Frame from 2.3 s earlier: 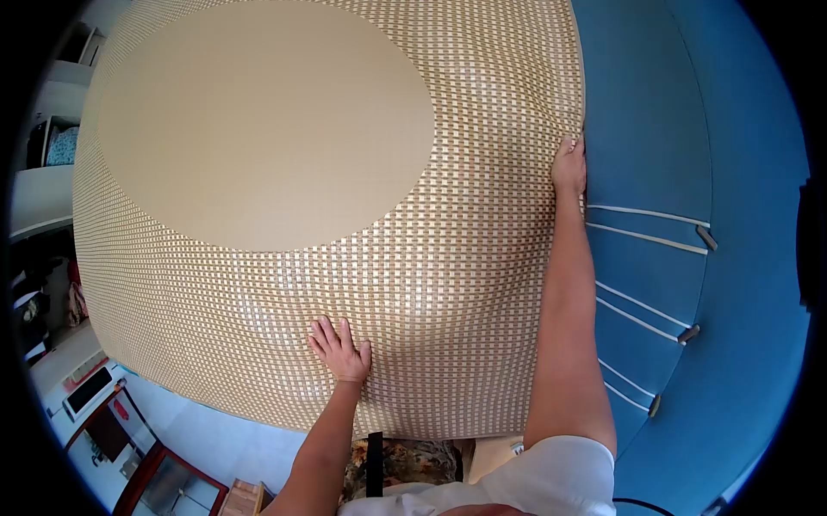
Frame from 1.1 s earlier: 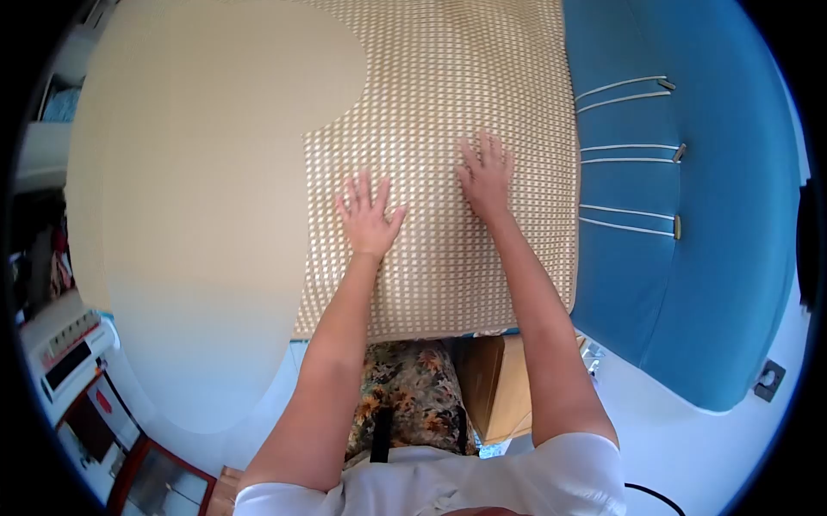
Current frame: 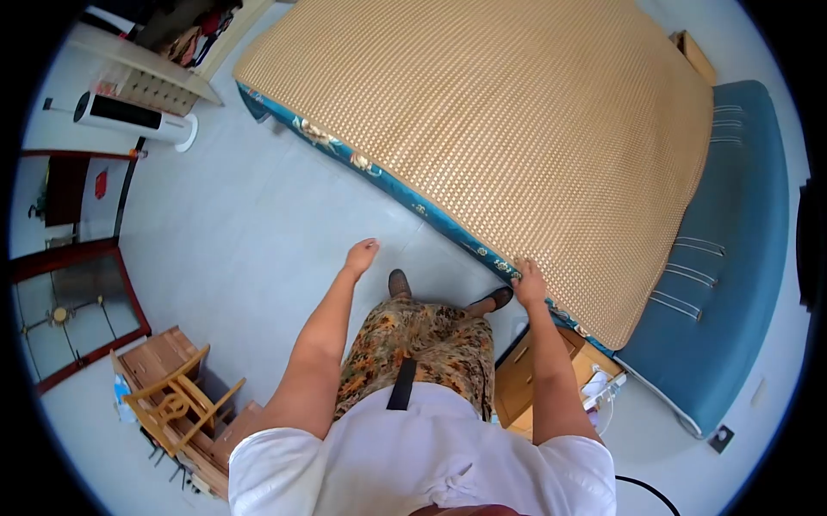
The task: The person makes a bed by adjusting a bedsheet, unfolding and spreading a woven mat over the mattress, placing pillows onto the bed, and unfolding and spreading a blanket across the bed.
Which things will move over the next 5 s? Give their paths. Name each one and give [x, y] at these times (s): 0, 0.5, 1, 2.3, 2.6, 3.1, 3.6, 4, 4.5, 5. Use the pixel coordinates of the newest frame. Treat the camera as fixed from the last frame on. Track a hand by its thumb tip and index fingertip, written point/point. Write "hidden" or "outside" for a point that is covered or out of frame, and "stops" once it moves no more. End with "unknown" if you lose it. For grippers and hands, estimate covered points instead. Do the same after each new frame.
tan woven mat: [491, 116] [478, 91] [478, 91] [464, 68] [469, 83] [479, 94] [504, 116] [518, 123] [517, 108] [494, 96]
left hand: [379, 244]/[374, 239] [449, 167]/[448, 146] [346, 116]/[337, 102] [278, 99]/[276, 108] [278, 92]/[272, 99] [315, 107]/[311, 110] [356, 159]/[367, 139] [376, 161]/[381, 154] [386, 166]/[396, 158] [387, 166]/[395, 158]
right hand: [515, 280]/[522, 261] [503, 231]/[520, 211] [502, 215]/[517, 195] [404, 161]/[410, 170] [423, 182]/[419, 190] [434, 193]/[425, 197] [459, 215]/[458, 223] [443, 256]/[449, 260] [414, 303]/[412, 301] [472, 245]/[470, 253]

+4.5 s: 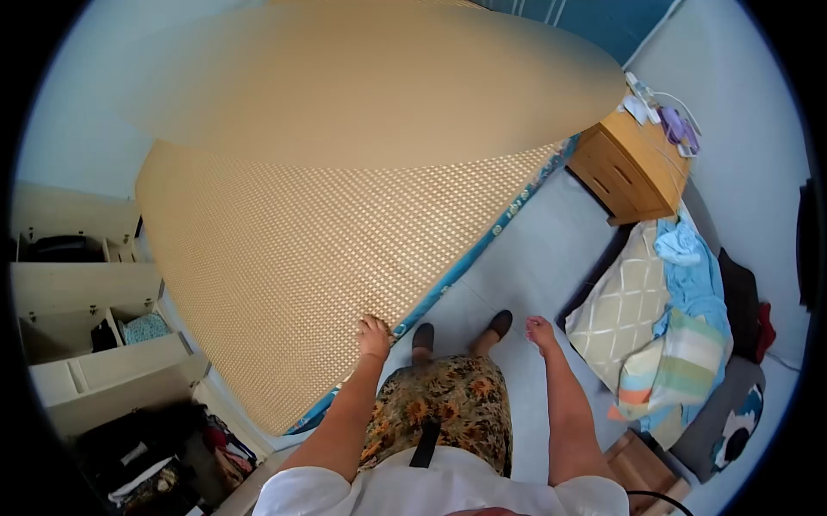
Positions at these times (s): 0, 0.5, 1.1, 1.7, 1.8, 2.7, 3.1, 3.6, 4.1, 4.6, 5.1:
tan woven mat: [329, 181] [315, 204] [331, 189] [368, 168] [379, 155] [513, 130] stops
green and white striped pillow: [687, 361] [687, 361] [687, 361] [687, 361] [687, 361] [687, 361] [687, 361] [687, 361] [693, 361] [708, 372] [706, 382]
left hand: [380, 332]/[372, 320] [380, 330]/[372, 322] [385, 328]/[380, 328] [401, 346]/[389, 331] [402, 359]/[392, 341] [589, 347]/[586, 333] [626, 355]/[622, 343] [648, 337]/[643, 325] [643, 410]/[637, 402] [711, 373]/[697, 377] [732, 412]/[731, 393]
right hand: [526, 320]/[524, 319] [473, 249]/[483, 251] [480, 226]/[477, 236] [495, 255]/[498, 257] [507, 288]/[510, 285] [611, 443]/[610, 439] [664, 429]/[664, 425] [661, 415]/[657, 416] [690, 387]/[682, 384] [721, 401]/[714, 393] [726, 433]/[725, 421]

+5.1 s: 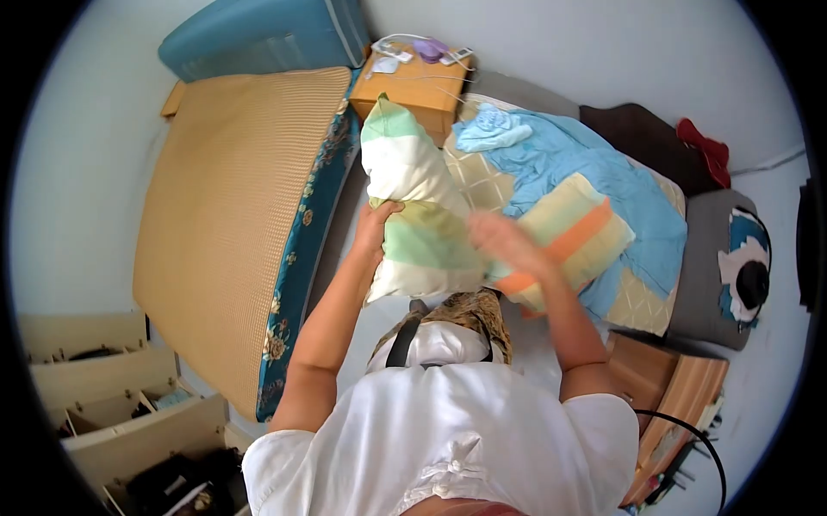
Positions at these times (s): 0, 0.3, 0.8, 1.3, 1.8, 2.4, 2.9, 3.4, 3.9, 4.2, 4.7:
green and white striped pillow: [413, 206] [323, 194] [242, 269] [255, 230] [283, 217] [221, 88] [234, 102] stops
orange striped pillow: [566, 241] [566, 241] [566, 241] [566, 241] [566, 241] [566, 241] [566, 241] [566, 241] [566, 241] [563, 222] [580, 203]
left hand: [401, 205]/[402, 192] [269, 236]/[281, 207] [162, 332]/[168, 311] [155, 245]/[161, 239] [190, 209]/[195, 210] [160, 98]/[150, 102] [255, 177]/[259, 178] [258, 171]/[260, 171] [311, 191]/[314, 188] [351, 196]/[355, 192] [371, 191]/[370, 193]
right hand: [477, 238]/[470, 227] [501, 183]/[529, 126] [319, 236]/[321, 236] [310, 189]/[301, 202] [298, 154]/[298, 165] [230, 68]/[235, 70] [333, 153]/[335, 158] [375, 186]/[384, 187] [475, 252]/[481, 265] [498, 261]/[496, 270] [533, 241]/[541, 243]

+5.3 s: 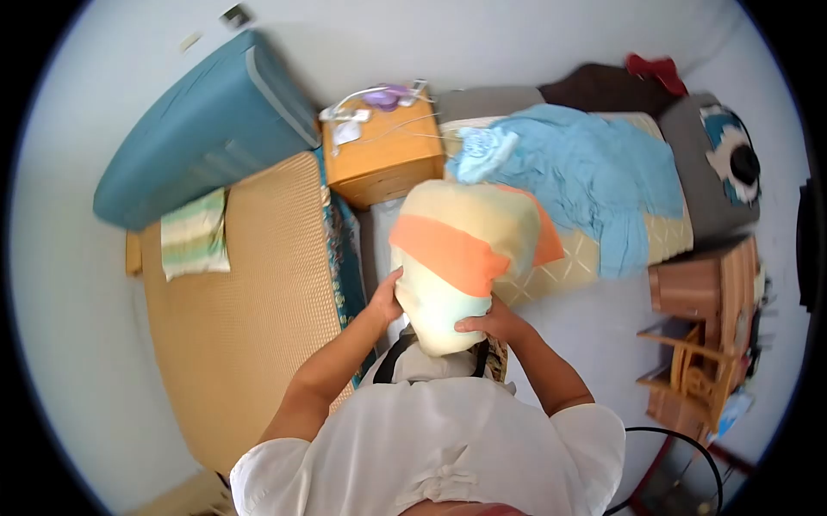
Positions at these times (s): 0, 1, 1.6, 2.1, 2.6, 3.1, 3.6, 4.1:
orange striped pillow: [459, 252] [258, 329] [257, 322] [263, 319] [290, 329] [304, 335] [231, 316] [266, 296]
left hand: [404, 271]/[419, 268] [320, 394]/[324, 395] [312, 357]/[312, 366] [291, 346]/[295, 355] [324, 377]/[331, 376] [303, 381]/[311, 380] [214, 385]/[213, 382] [311, 375]/[315, 375]
right hand: [458, 329]/[449, 288] [333, 330]/[337, 325] [297, 281]/[303, 272] [281, 285]/[288, 268] [311, 308]/[319, 307] [293, 315]/[303, 310] [239, 307]/[244, 305] [404, 228]/[409, 220]

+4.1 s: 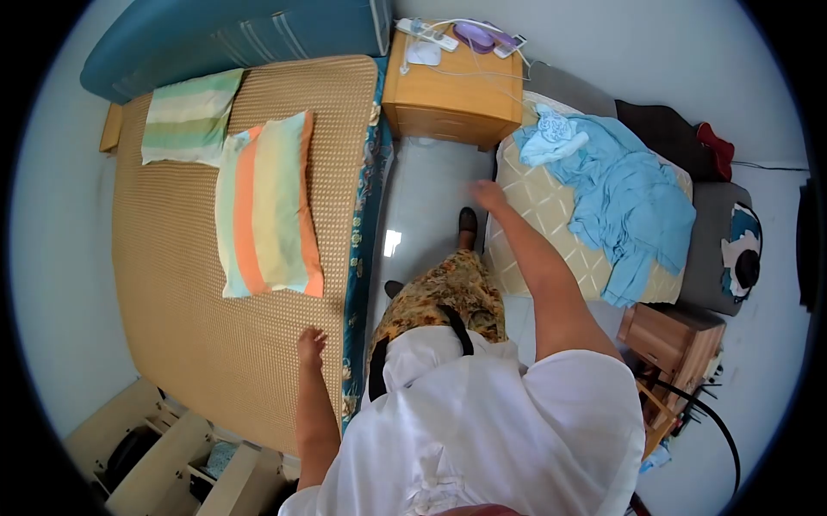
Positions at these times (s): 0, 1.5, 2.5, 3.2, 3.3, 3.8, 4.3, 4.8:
light blue patterned pillow towel: [552, 137] [492, 187] [315, 288] [440, 283] [441, 272] [400, 230] [372, 151] [230, 53]
left hand: [313, 329]/[316, 328] [518, 203]/[513, 185] [235, 403]/[229, 388] [387, 372]/[394, 369] [371, 369]/[379, 366] [296, 333]/[308, 325] [237, 206]/[247, 200] [85, 149]/[87, 135]
right hand: [472, 193]/[477, 184] [550, 190]/[532, 168] [351, 309]/[344, 298] [489, 294]/[487, 291] [473, 296]/[469, 292] [461, 307]/[461, 291] [361, 95]/[361, 94] [151, 65]/[143, 62]

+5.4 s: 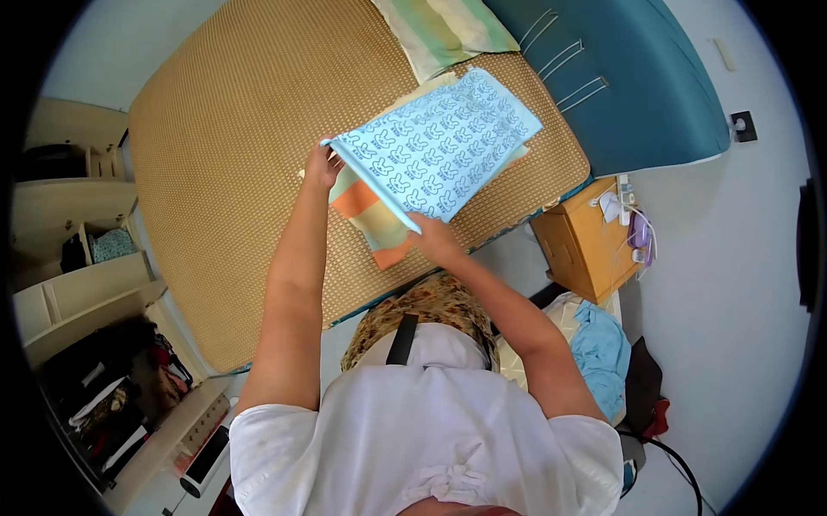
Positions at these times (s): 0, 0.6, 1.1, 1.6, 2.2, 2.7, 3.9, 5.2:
orange striped pillow: [377, 222] [377, 222] [377, 222] [377, 222] [418, 138] [439, 86] [450, 59] [450, 59]
light blue patterned pillow towel: [437, 146] [411, 167] [422, 162] [421, 167] [419, 169] [415, 115] [438, 10] [438, 10]
left hand: [328, 139]/[334, 137] [287, 179]/[296, 174] [347, 210]/[352, 217] [330, 193]/[329, 200] [372, 198]/[380, 202] [369, 40]/[382, 44] [407, 214]/[402, 215] [484, 351]/[483, 343]
right hand: [411, 233]/[408, 215] [356, 263]/[345, 246] [450, 176]/[449, 165] [497, 142]/[500, 127] [489, 132]/[495, 132] [503, 138]/[487, 148] [514, 178]/[514, 174] [468, 436]/[470, 432]

